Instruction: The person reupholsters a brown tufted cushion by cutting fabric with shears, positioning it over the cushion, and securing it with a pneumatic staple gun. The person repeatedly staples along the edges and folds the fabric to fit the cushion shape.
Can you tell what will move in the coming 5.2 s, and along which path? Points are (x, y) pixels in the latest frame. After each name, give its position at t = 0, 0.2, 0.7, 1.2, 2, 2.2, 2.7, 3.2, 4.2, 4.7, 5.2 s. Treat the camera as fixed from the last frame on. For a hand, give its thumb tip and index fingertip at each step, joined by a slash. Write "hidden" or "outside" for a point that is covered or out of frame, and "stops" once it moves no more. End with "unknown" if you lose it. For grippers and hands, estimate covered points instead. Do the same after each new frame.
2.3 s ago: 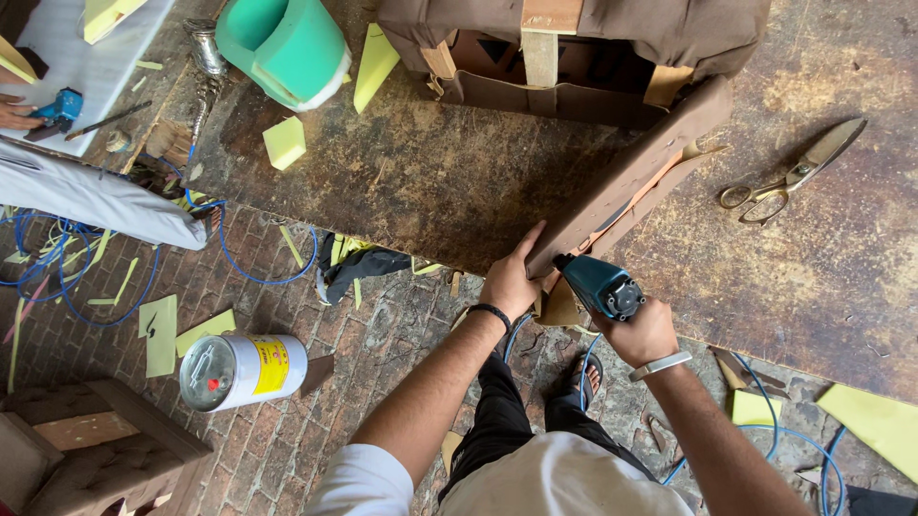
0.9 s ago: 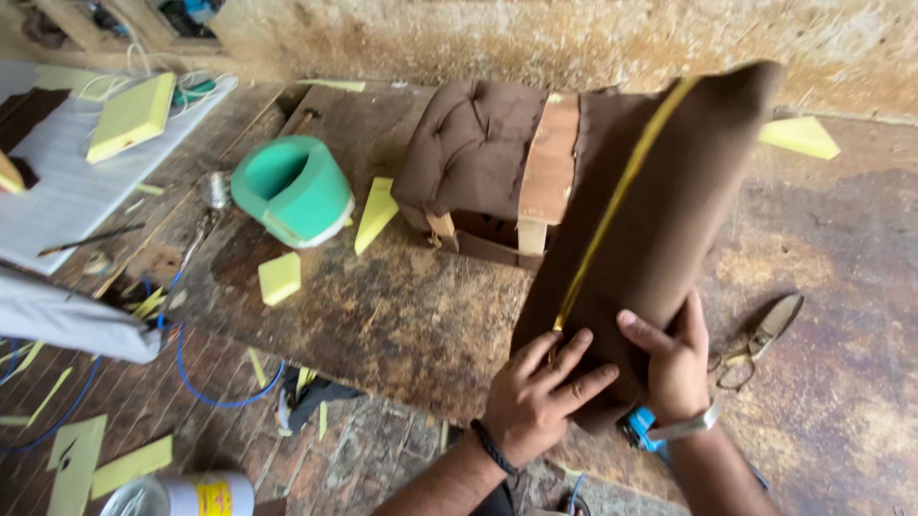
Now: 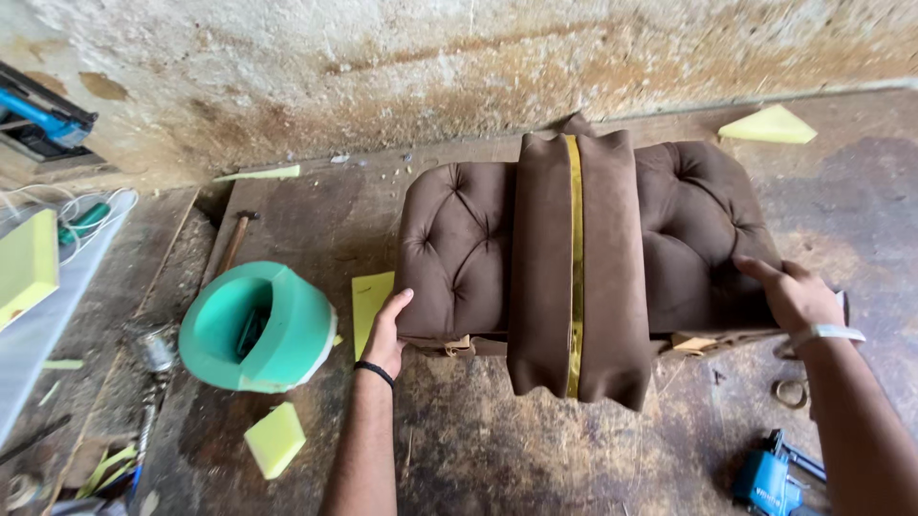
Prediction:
brown padded panel with gold stripe: (578, 265) (578, 265) (571, 422) (562, 395) (581, 395) (582, 398) (634, 423) (612, 401) (575, 439) (566, 442) (567, 429)
brown tufted cushion on wooden frame: (674, 244) (674, 315) (699, 391) (699, 391) (709, 454) (726, 500) outside outside outside outside (722, 499)
left hand: (404, 292)/(404, 294) (370, 361)/(369, 359) outside/(506, 453) outside/(593, 436) (467, 446)/(441, 382) (453, 426)/(410, 369) (544, 434)/(521, 357) (536, 413)/(476, 348) (441, 411)/(426, 358) (539, 436)/(493, 362) (594, 436)/(548, 362)
right hand: (735, 270)/(755, 268) (752, 356)/(781, 357) outside/(677, 477) (605, 505)/(641, 417) (613, 485)/(659, 402) (606, 465)/(672, 397) (672, 482)/(651, 444) (689, 416)/(735, 366) (610, 461)/(637, 391) (619, 478)/(635, 420) (766, 467)/(821, 411)

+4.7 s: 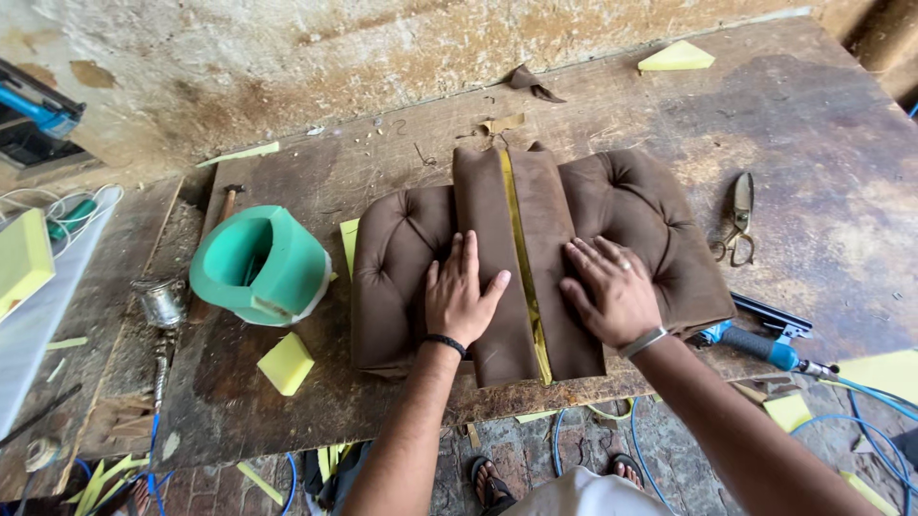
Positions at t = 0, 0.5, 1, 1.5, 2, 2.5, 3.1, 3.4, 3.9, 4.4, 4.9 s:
brown padded panel with gold stripe: (525, 264) (526, 258) (526, 257) (528, 254) (528, 238) (525, 240) (529, 238) (530, 232) (531, 234) (530, 234) (527, 242)
left hand: (507, 273)/(466, 229) (548, 268)/(508, 225) (606, 274)/(595, 221) (509, 340)/(513, 306) (512, 334)/(503, 253) (483, 320)/(503, 261) (487, 321)/(509, 266) (490, 321)/(511, 266) (493, 320)/(512, 266) (498, 324)/(511, 270) (498, 306)/(504, 276)
right hand: (566, 282)/(573, 242) (668, 264)/(701, 224) (662, 265)/(697, 225) (604, 344)/(584, 301) (606, 313)/(599, 300) (605, 323)/(599, 306) (582, 341)/(577, 260) (589, 335)/(584, 265) (580, 333)/(580, 245) (581, 333)/(572, 249) (592, 334)/(569, 257)

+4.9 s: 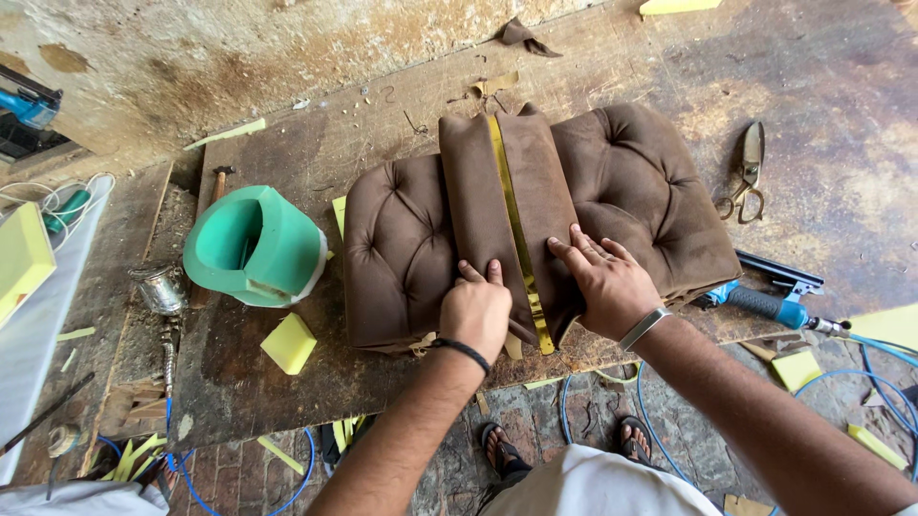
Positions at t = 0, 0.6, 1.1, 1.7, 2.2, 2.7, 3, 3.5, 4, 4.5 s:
blue pneumatic staple gun: (757, 298) (757, 298) (757, 298) (757, 298) (757, 298) (757, 298) (757, 298) (729, 309) (639, 386) (588, 349)
brown padded panel with gold stripe: (511, 222) (508, 208) (507, 201) (503, 198) (500, 202) (519, 208) (512, 208) (520, 215) (516, 212) (500, 209)
left hand: (485, 290)/(490, 258) (510, 305)/(499, 288) (509, 305)/(500, 271) (508, 298)/(495, 260) (524, 313)/(498, 281) (533, 300)/(538, 204) (529, 301)/(525, 204) (532, 299)/(529, 223) (538, 290)/(551, 199) (538, 294)/(549, 205)
right hand: (583, 315)/(555, 236) (566, 306)/(551, 239) (565, 313)/(554, 231) (567, 307)/(551, 228) (558, 310)/(548, 232) (547, 290)/(559, 240) (698, 274)/(688, 275) (709, 337)/(737, 290) (609, 404)/(619, 410) (556, 360)/(563, 366)

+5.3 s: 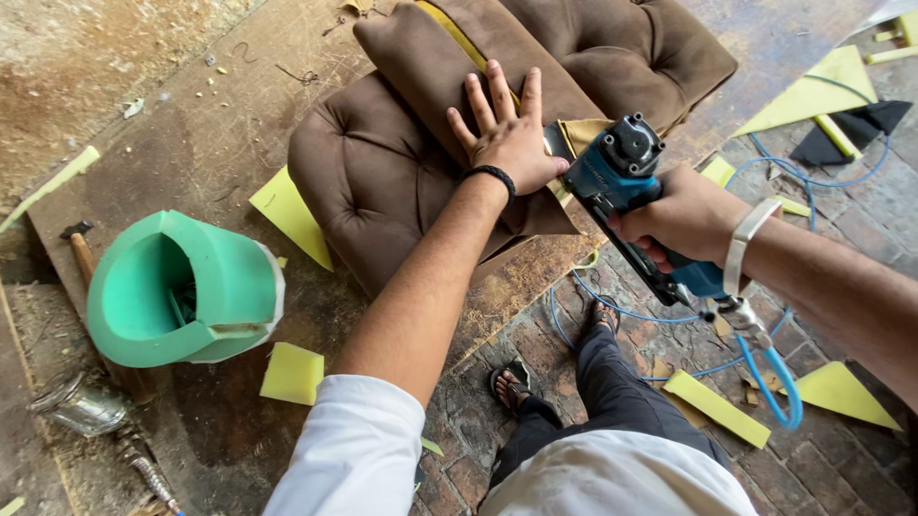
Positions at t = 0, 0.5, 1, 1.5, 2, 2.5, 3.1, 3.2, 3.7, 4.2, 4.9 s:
blue pneumatic staple gun: (638, 204) (632, 207) (644, 262) (701, 193) (651, 180) (694, 224) (637, 247) (627, 246) (630, 236) (639, 266) (621, 212)
brown padded panel with gold stripe: (479, 95) (480, 89) (489, 91) (517, 99) (521, 101) (521, 87) (524, 88) (524, 85) (521, 93) (537, 95) (531, 93)
left hand: (562, 171)/(530, 64) (567, 173)/(536, 66) (558, 167)/(557, 86) (589, 257)/(579, 254) (613, 167)/(605, 87) (590, 187)/(595, 93) (592, 189)/(599, 99) (592, 190)/(599, 98) (594, 190)/(603, 105) (574, 190)/(583, 127) (580, 162)/(588, 103)
right hand: (620, 231)/(621, 233) (616, 241)/(613, 241) (624, 288)/(625, 277) (672, 190)/(667, 187) (616, 188)/(636, 171) (666, 219)/(670, 226) (651, 241)/(625, 229) (643, 242)/(618, 231) (640, 224)/(627, 221) (626, 292)/(608, 261) (578, 201)/(588, 203)

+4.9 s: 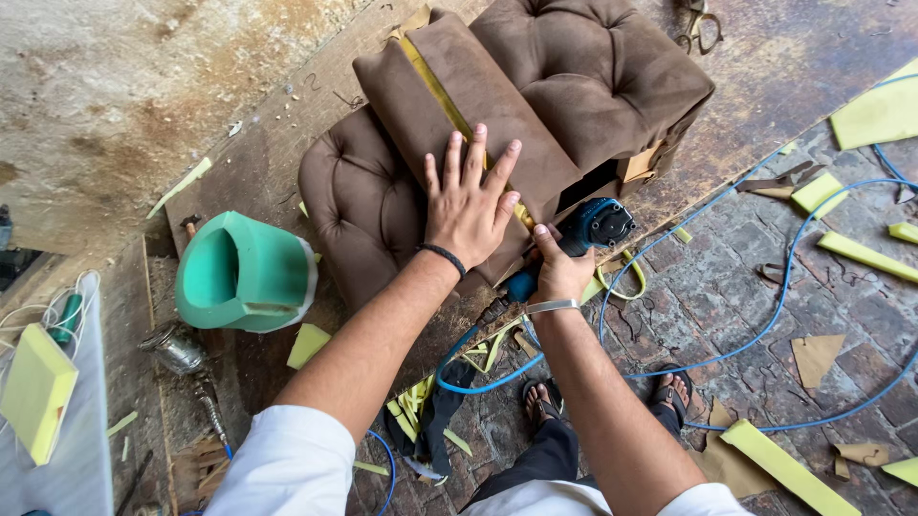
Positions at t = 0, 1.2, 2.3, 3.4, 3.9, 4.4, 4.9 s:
blue pneumatic staple gun: (581, 241) (568, 283) (598, 245) (526, 300) (513, 295) (503, 292) (501, 299)
left hand: (515, 194)/(516, 143) (518, 231)/(508, 137) (500, 198)/(511, 132) (482, 215)/(485, 163) (473, 234)/(488, 159) (471, 206)/(483, 150) (469, 235)/(482, 155)
right hand: (536, 228)/(553, 229) (549, 297)/(549, 279) (592, 237)/(570, 238) (546, 278)/(518, 278) (529, 274)/(509, 277) (514, 275)/(492, 280) (513, 278)/(491, 280)

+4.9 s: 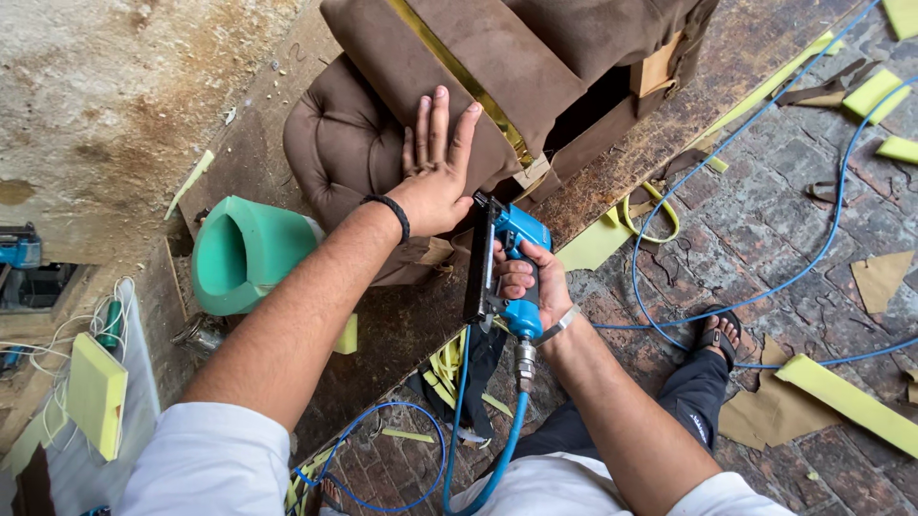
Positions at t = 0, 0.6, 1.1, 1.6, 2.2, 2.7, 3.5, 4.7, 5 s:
blue pneumatic staple gun: (512, 265) (519, 256) (508, 260) (492, 252) (517, 256) (719, 250) (917, 35) outside outside
brown padded panel with gold stripe: (453, 79) (455, 72) (435, 71) (435, 70) (435, 72) (440, 50) (449, 59) (452, 17) (452, 17)
brown tufted cushion on wooden frame: (591, 29) (591, 29) (591, 29) (591, 29) (591, 29) (591, 29) outside outside (549, 2)
left hand: (470, 199)/(472, 104) (470, 186)/(475, 102) (470, 172)/(473, 103) (476, 167)/(479, 99) (477, 162)/(477, 100) (511, 170)/(482, 96) (529, 96)/(454, 76) outside outside
right hand: (524, 241)/(499, 246) (532, 245)/(501, 235) (526, 288)/(517, 217) (516, 280)/(511, 219) (536, 278)/(529, 223) (718, 287)/(730, 255) (917, 90)/(893, 32) outside outside

